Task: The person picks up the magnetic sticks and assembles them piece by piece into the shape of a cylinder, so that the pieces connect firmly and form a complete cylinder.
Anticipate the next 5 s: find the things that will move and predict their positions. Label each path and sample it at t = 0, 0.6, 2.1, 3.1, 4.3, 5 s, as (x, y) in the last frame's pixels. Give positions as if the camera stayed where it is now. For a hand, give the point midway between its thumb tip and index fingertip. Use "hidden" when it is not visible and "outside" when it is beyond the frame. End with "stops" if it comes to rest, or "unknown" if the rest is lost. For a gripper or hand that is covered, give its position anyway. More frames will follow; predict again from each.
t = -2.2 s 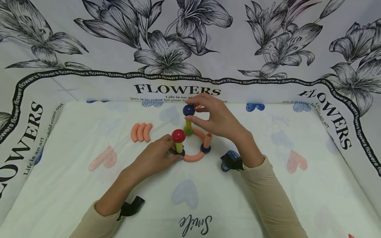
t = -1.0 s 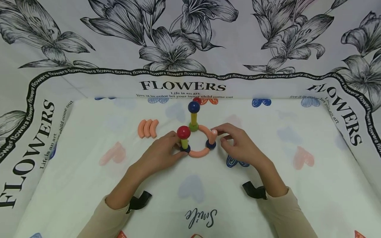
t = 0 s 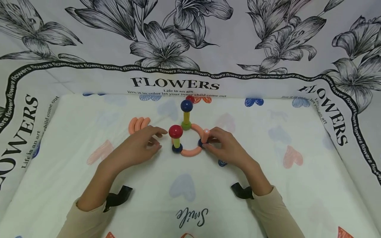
curved peach magnetic stick: (145, 123) (146, 123) (159, 125) (167, 114) (171, 114) (173, 114)
left hand: (159, 140) (144, 123) (158, 124) (165, 110) (168, 109) (169, 109)

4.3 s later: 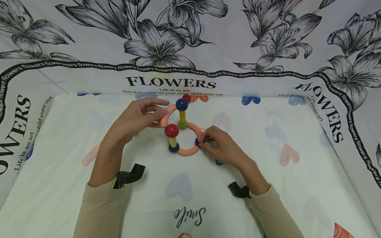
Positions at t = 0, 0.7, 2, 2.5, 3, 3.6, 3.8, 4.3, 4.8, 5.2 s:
blue magnetic ball: (182, 104) (182, 104) (182, 104) (184, 105) (183, 104) (176, 109) (174, 110) (172, 111) (172, 111) (167, 114)
curved peach magnetic stick: (167, 114) (169, 114) (169, 115) (169, 115) (169, 115) (167, 124) (167, 125) (166, 127) (166, 128) (165, 131)
left hand: (163, 108) (164, 108) (165, 113) (174, 124) (176, 124) (171, 131) (169, 133) (168, 131) (168, 131) (162, 132)
right hand: (197, 144) (197, 144) (197, 144) (197, 144) (197, 145) (198, 140) (199, 137) (191, 155) (190, 154) (190, 149)

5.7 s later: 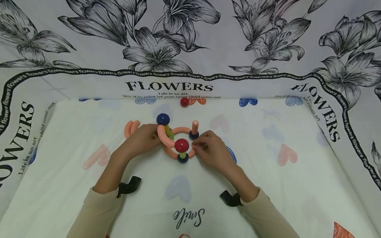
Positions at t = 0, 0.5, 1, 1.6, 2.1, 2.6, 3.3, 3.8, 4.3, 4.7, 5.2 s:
blue magnetic ball: (163, 120) (159, 128) (159, 131) stops
curved peach magnetic stick: (164, 138) (165, 146) (166, 148) stops
red magnetic ball: (185, 102) (185, 102) (185, 102) (184, 103) (187, 106) (192, 108) (190, 120) stops
left hand: (160, 138) (157, 145) (157, 147) stops
right hand: (189, 147) (192, 140) (187, 109) (177, 104) (181, 106) (186, 107) (185, 122) stops

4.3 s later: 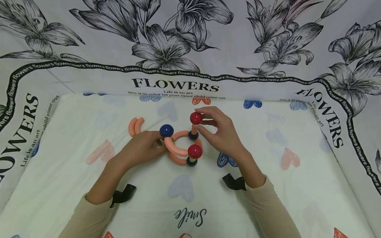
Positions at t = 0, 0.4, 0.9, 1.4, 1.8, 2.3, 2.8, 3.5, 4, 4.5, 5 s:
blue magnetic ball: (167, 131) (167, 131) (167, 131) (167, 131) (167, 131) (167, 131) (167, 131) (169, 134) (171, 136) stops
curved peach magnetic stick: (174, 149) (174, 149) (174, 149) (174, 149) (174, 149) (174, 149) (175, 150) (179, 150) (183, 151) (188, 150) (189, 150)
curved peach magnetic stick: (138, 125) (138, 125) (138, 125) (138, 125) (138, 125) (141, 124) (143, 122) (150, 125) (155, 123) (161, 121) (160, 116)
left hand: (163, 147) (163, 147) (161, 147) (161, 146) (154, 139) (141, 124) (138, 121) (147, 123) (152, 124) (158, 119) (159, 111)
right hand: (191, 120) (191, 120) (191, 122) (198, 132) (196, 149) (189, 164) (184, 162) (188, 161) (191, 159) (194, 155) (194, 153)

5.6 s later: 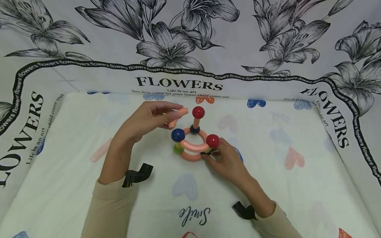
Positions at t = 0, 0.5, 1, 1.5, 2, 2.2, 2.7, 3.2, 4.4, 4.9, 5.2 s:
blue magnetic ball: (178, 136) (177, 135) (176, 135) (176, 136) (176, 136) (176, 136) (177, 137) (180, 143) (187, 146) (191, 145) (191, 145)
curved peach magnetic stick: (193, 148) (192, 148) (192, 147) (192, 147) (192, 148) (192, 147) (193, 148) (200, 150) (206, 142) (209, 138) (209, 138)
red magnetic ball: (198, 112) (197, 113) (197, 112) (197, 112) (197, 112) (197, 112) (196, 112) (191, 114) (177, 115) stops
curved peach magnetic stick: (177, 116) (181, 118) (181, 117) (181, 117) (180, 117) (180, 117) (180, 118) (177, 125) (173, 133) stops
left hand: (178, 111) (179, 115) (179, 113) (176, 114) (186, 128) (186, 128) (186, 129) (183, 133) (176, 134) stops
right hand: (199, 151) (199, 152) (199, 153) (199, 153) (198, 152) (199, 153) (199, 152) (201, 149) (200, 138) (202, 134) (202, 133)

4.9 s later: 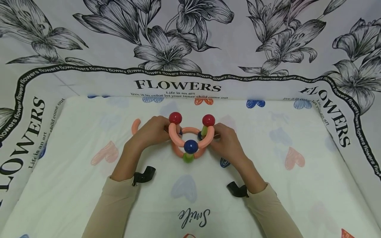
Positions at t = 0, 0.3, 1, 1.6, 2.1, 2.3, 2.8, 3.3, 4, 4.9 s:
magnetic stick and ball structure with ring base: (190, 140) (190, 140) (190, 140) (190, 140) (189, 140) (190, 140) (191, 138) (193, 134) (196, 131) (203, 129)
blue magnetic ball: (190, 147) (190, 147) (191, 146) (191, 147) (191, 147) (190, 147) (194, 146) (203, 139) (214, 131) (221, 124)
curved peach magnetic stick: (208, 139) (207, 139) (208, 138) (208, 138) (208, 138) (207, 138) (209, 136) (212, 125) (213, 114) (215, 109)
red magnetic ball: (175, 118) (174, 118) (174, 117) (174, 118) (174, 119) (174, 119) (173, 120) (174, 123) (180, 129) (191, 132)
curved peach magnetic stick: (174, 137) (174, 137) (174, 136) (174, 137) (173, 137) (173, 137) (175, 138) (184, 139) (198, 139) (210, 136)
left hand: (172, 136) (173, 136) (174, 133) (173, 135) (174, 135) (173, 136) (173, 135) (171, 138) (175, 145) (183, 148)
right hand: (201, 135) (201, 134) (204, 135) (186, 159) (182, 156) (182, 157) (185, 158) (193, 153) (200, 143) (206, 138)

